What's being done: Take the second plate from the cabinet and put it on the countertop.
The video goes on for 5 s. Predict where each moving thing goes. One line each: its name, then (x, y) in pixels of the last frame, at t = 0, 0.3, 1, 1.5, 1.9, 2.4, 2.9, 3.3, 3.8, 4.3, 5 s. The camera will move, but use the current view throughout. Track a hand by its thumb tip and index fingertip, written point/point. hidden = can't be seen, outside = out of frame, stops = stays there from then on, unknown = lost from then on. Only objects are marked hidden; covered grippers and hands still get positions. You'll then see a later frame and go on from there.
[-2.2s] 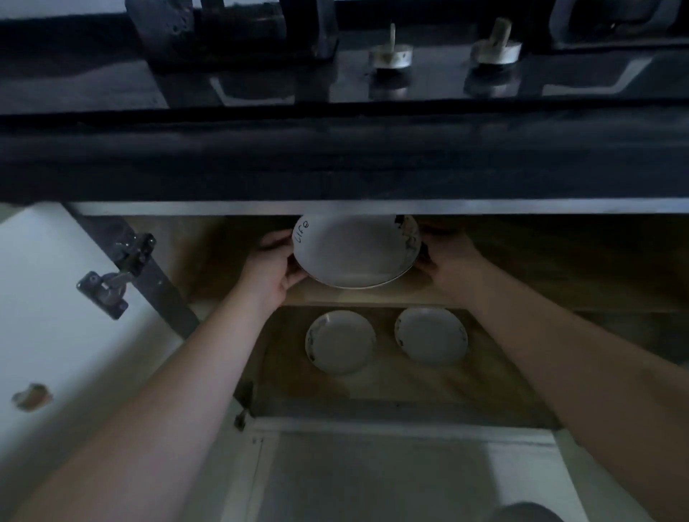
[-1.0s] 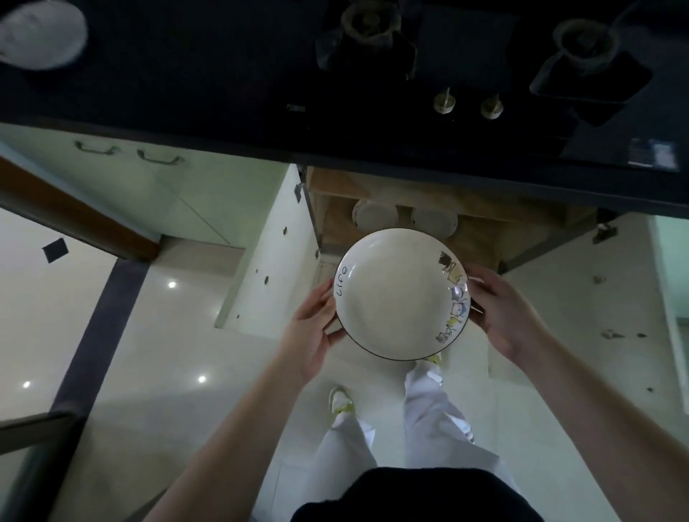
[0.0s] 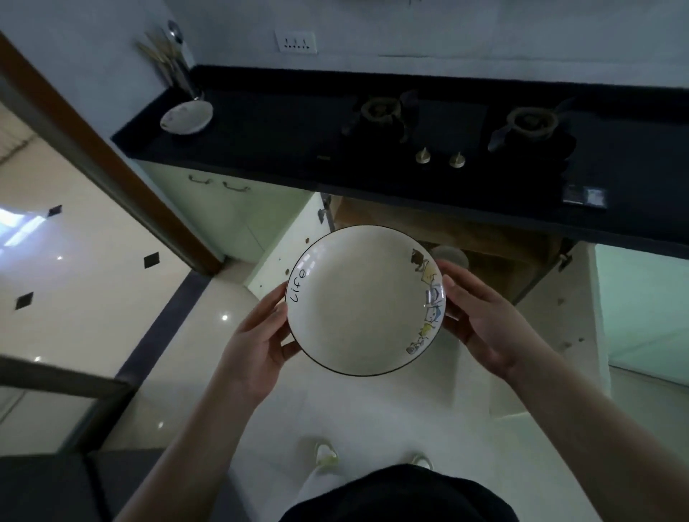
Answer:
white plate with cartoon rim: (366, 300) (291, 309) (142, 264) (114, 183) (68, 159) (85, 119) (167, 97) (199, 107) (232, 122) (253, 123) (257, 123)
left hand: (290, 306)/(296, 283) (211, 324)/(226, 301) (67, 276)/(82, 261) (40, 194)/(54, 185) (2, 168)/(15, 160) (39, 117)/(48, 112) (137, 90)/(145, 87) (177, 106)/(185, 105) (214, 111)/(219, 113) (235, 116)/(240, 117) (238, 113)/(243, 120)
right hand: (443, 282)/(428, 268) (366, 277)/(350, 266) (219, 239)/(201, 229) (181, 161)/(166, 153) (126, 141)/(116, 135) (140, 112)/(131, 105) (206, 95)/(203, 88) (226, 101)/(224, 96) (258, 124)/(262, 121) (278, 125)/(278, 118) (281, 125)/(281, 116)

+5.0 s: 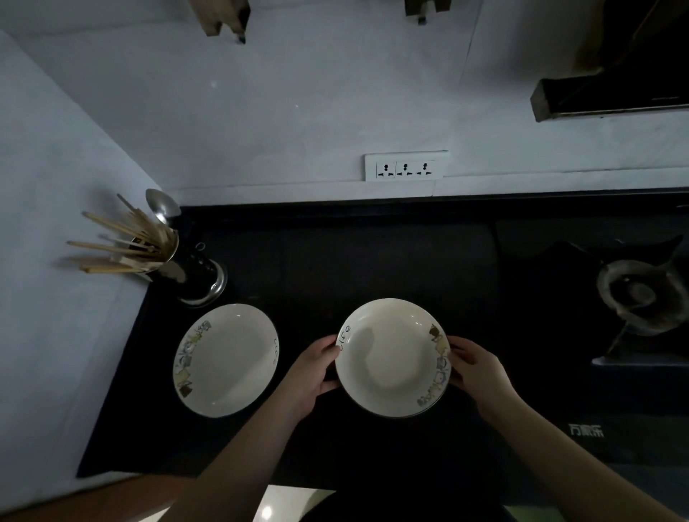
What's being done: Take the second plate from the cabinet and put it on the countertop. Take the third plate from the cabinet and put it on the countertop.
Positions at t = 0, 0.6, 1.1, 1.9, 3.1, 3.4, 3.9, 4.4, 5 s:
left hand: (344, 343)/(340, 335) (331, 350)/(323, 334) (325, 389)/(329, 337) outside unknown
right hand: (443, 350)/(442, 338) (456, 351)/(455, 341) (443, 398)/(463, 367) outside unknown

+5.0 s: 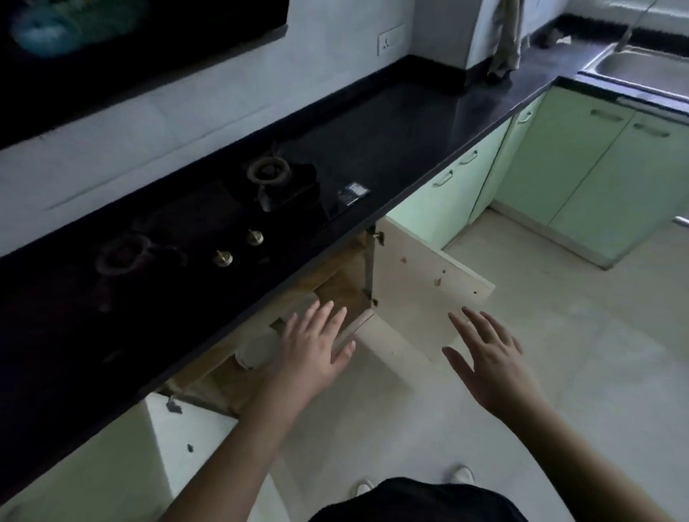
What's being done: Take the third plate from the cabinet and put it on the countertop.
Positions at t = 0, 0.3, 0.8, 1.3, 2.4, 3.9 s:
left hand: (352, 340)/(341, 303) (339, 350)/(313, 317) (326, 391)/(287, 376) (278, 420)/(242, 406) (267, 368)/(249, 365) (234, 366)/(236, 365)
right hand: (446, 348)/(452, 312) (403, 304)/(399, 273) (358, 329)/(338, 299) (322, 360)/(299, 325) (285, 350)/(276, 342) (274, 334)/(269, 327)

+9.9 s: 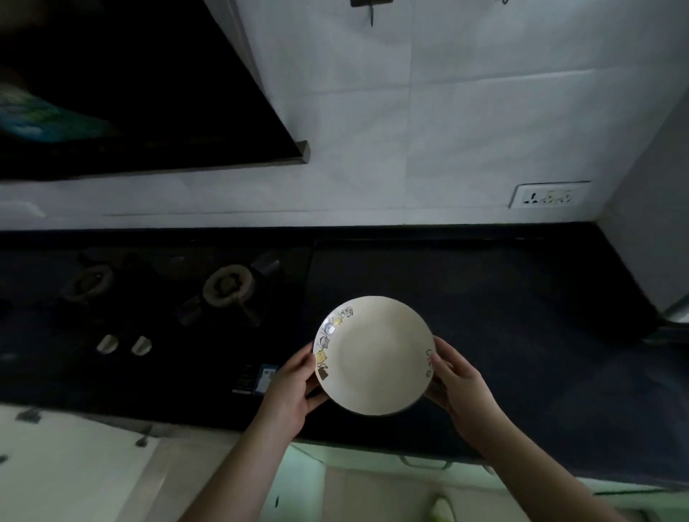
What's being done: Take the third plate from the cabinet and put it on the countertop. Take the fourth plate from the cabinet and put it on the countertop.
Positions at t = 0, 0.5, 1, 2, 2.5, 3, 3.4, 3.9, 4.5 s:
white plate with cartoon rim: (375, 355) (363, 334) (361, 322) (354, 326) stops
left hand: (317, 356)/(322, 340) (319, 329)/(325, 326) (321, 318)/(324, 308) (301, 324)/(296, 320) (364, 419)/(348, 390) outside outside unknown
right hand: (430, 354)/(421, 337) (405, 333)/(401, 320) (400, 325)/(399, 314) (411, 337)/(414, 330) (454, 414)/(452, 382) (350, 509)/(341, 454) outside outside outside

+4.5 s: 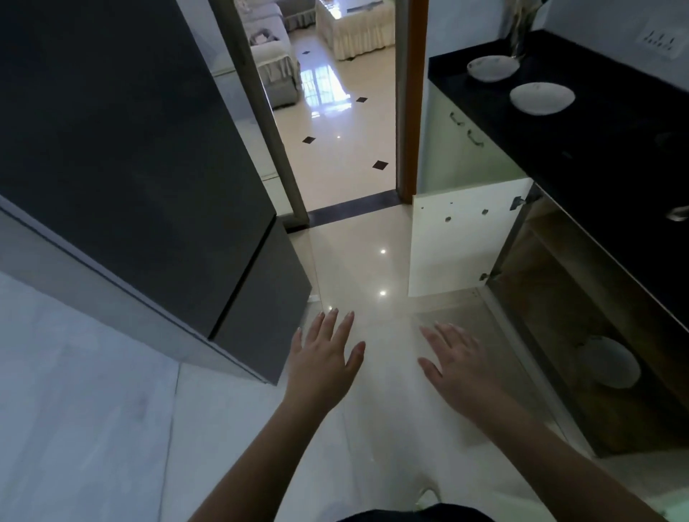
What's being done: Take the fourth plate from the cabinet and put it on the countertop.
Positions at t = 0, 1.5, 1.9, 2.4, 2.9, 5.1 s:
left hand: (362, 340)/(348, 308) (511, 268)/(526, 258) (514, 255)/(533, 247) (549, 247)/(565, 241) (557, 280)/(568, 275) (585, 330)/(587, 334)
right hand: (420, 358)/(425, 336) (555, 304)/(589, 299) (560, 284)/(593, 283) (581, 279)/(612, 279) (584, 303)/(605, 298) (613, 381)/(622, 382)

